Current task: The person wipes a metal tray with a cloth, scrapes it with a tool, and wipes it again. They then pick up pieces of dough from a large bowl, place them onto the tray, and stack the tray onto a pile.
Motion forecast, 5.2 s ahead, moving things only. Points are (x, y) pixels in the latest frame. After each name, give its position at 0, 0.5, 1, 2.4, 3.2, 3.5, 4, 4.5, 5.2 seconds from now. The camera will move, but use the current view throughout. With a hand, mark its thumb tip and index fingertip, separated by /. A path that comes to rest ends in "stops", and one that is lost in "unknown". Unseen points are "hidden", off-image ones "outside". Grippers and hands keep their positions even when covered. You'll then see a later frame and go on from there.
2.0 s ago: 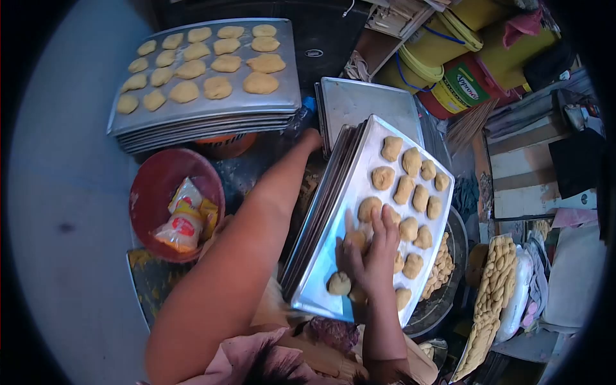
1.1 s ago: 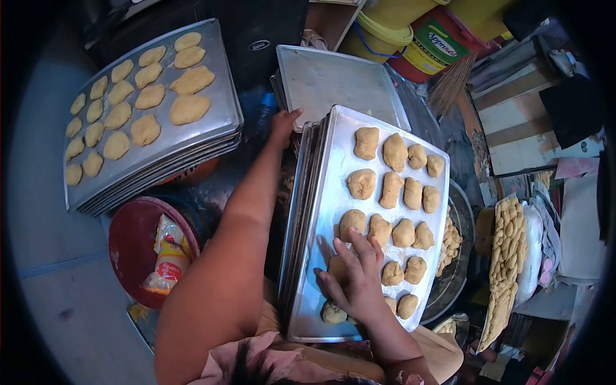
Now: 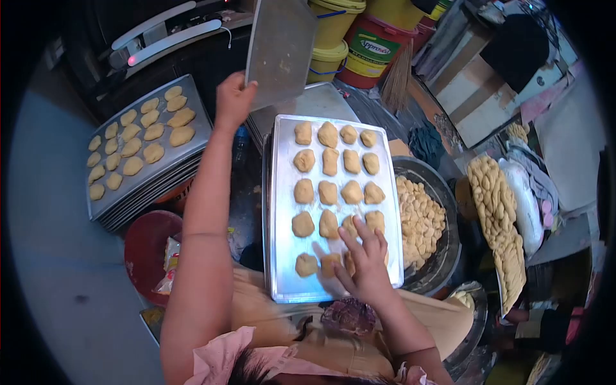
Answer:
metal baking tray: (281, 48) (182, 189) (311, 334) outside hidden hidden outside (339, 205) (338, 209)
pink and maroon cloth: (348, 318) (348, 318) (348, 318) (331, 312) hidden (219, 144) (295, 339) (322, 310) (322, 310)
left hand: (255, 83)/(253, 77) (100, 264)/(91, 226) (154, 372)/(155, 347) unknown
right hand: (336, 265)/(342, 230) (387, 290)/(409, 254) (398, 288)/(381, 275) (343, 334)/(336, 323) unknown

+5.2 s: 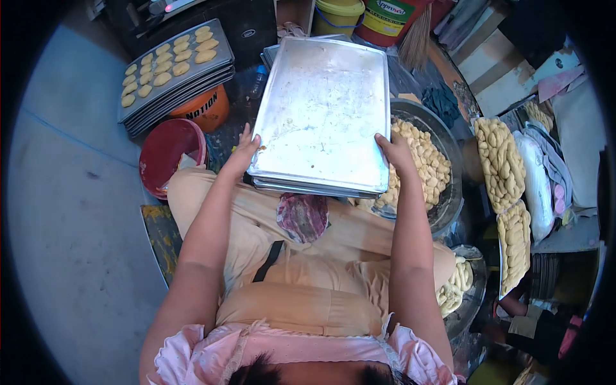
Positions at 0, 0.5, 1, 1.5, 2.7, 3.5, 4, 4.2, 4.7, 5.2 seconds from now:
flat gray scraper: hidden hidden hidden hidden (323, 190) (280, 183) (276, 166) (287, 112) (309, 103) (355, 155)
left hand: (260, 134)/(254, 128) (261, 132)/(255, 125) (299, 243)/(310, 229) (299, 234)/(305, 225) (255, 116)/(252, 104) (259, 112)/(262, 108) (261, 117)/(262, 101) (259, 118)/(262, 104) (263, 117)/(262, 100) (264, 119)/(263, 99)
right hand: (376, 134)/(379, 131) (378, 215)/(376, 211) (323, 231)/(328, 214) (332, 225)/(331, 216) (336, 200)/(323, 180) (291, 194)/(275, 168) (280, 179)/(270, 150) (291, 122)/(285, 100) (323, 110)/(308, 92) (368, 166)/(354, 143)

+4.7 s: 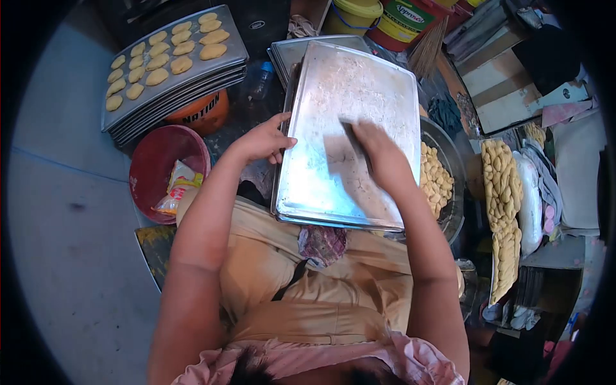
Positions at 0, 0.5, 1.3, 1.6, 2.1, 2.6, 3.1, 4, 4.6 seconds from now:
pink and maroon cloth: (322, 244) (322, 244) (322, 244) (322, 244) (322, 244) (306, 230) (378, 251) (288, 190) (311, 200)
flat gray scraper: (355, 137) (391, 194) (353, 179) (322, 233) hidden hidden hidden hidden hidden
left hand: (294, 143)/(288, 117) (294, 145)/(289, 115) (275, 125)/(268, 111) (243, 137)/(239, 129) (196, 134)/(199, 142) (270, 170)/(265, 174) (288, 167)/(284, 161) (285, 163)/(287, 138) (287, 165)/(286, 139)
right hand: (371, 148)/(357, 124) (402, 205)/(393, 182) (365, 188)/(347, 170) (328, 239)/(315, 222) (223, 187)/(218, 152) (295, 249)/(301, 235) (405, 254)/(405, 257) (283, 214)/(281, 187) (307, 226)/(304, 201)

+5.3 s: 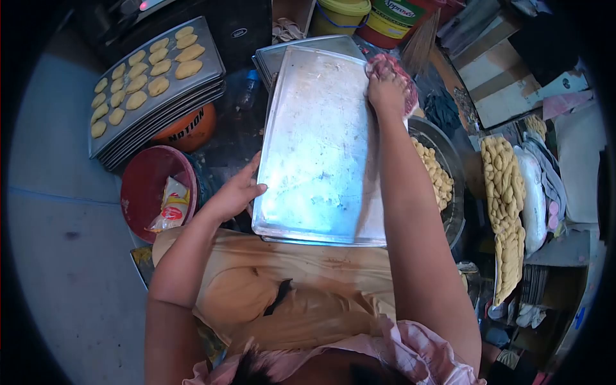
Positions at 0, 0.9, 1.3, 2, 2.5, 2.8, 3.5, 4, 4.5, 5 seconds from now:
pink and maroon cloth: (393, 85) (365, 74) (277, 108) (349, 178) (298, 113) (272, 239) (359, 100) (359, 121) (276, 217) (277, 231)
left hand: (263, 191)/(260, 159) (268, 176)/(269, 151) (263, 177)/(266, 153) (264, 172)/(269, 153) (265, 174)/(273, 156) (254, 187)/(267, 161) (268, 188)/(265, 149) (264, 191)/(264, 151) (250, 190)/(254, 154) (243, 158)/(245, 145)
right hand: (373, 76)/(394, 72) (356, 69)/(363, 68) (276, 127)/(276, 101) (351, 165)/(372, 134) (299, 119)/(297, 116) (276, 249)/(265, 233) (346, 92)/(351, 82) (359, 110)/(356, 101) (293, 221)/(289, 199) (269, 235)/(264, 215)

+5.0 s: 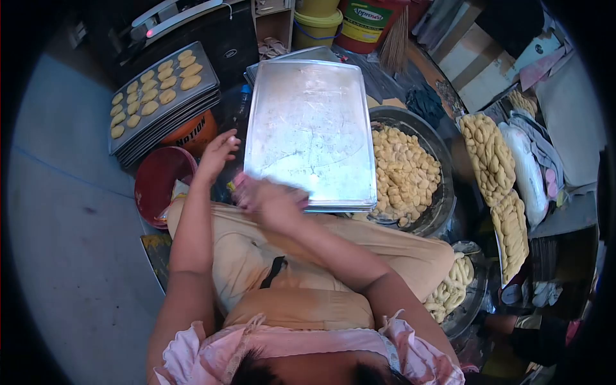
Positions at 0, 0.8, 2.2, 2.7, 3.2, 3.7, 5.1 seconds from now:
pink and maroon cloth: (260, 193) (359, 264) (352, 267) stops
left hand: (232, 139)/(235, 132) (251, 131)/(233, 110) (366, 222)/(359, 214) (357, 206)/(348, 201) (351, 197)/(341, 194) (355, 189)/(343, 185) (366, 202)/(362, 206)
right hand: (256, 202)/(251, 185) (361, 265)/(357, 254) (380, 215)/(384, 211) (374, 179)/(389, 170) (401, 171)/(412, 155) (380, 198)/(378, 193) (374, 202)/(388, 191)

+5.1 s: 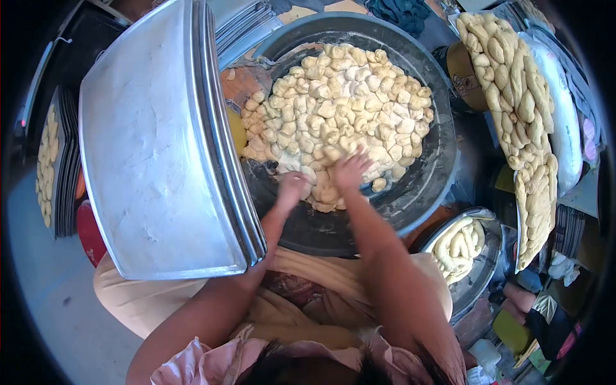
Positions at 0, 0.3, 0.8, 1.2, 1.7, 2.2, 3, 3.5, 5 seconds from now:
handful of dough pieces: (323, 191) (322, 192) (317, 190) (334, 174) (327, 184) (331, 176) (318, 188) (318, 188) (318, 179)
left hand: (308, 177)/(306, 180) (304, 175)/(307, 178) (298, 167)/(290, 174) (329, 161)/(328, 150) (288, 168)/(287, 170) (324, 171)/(326, 168) (297, 175)/(290, 170) (289, 170)/(282, 165) (314, 173)/(319, 163)
right hand: (334, 159)/(351, 142) (327, 174)/(336, 160) (330, 178)/(343, 181) (345, 147)/(331, 147) (343, 134)/(357, 127) (336, 137)/(339, 131) (318, 146)/(342, 132) (322, 160)/(347, 143) (357, 159)/(356, 142)

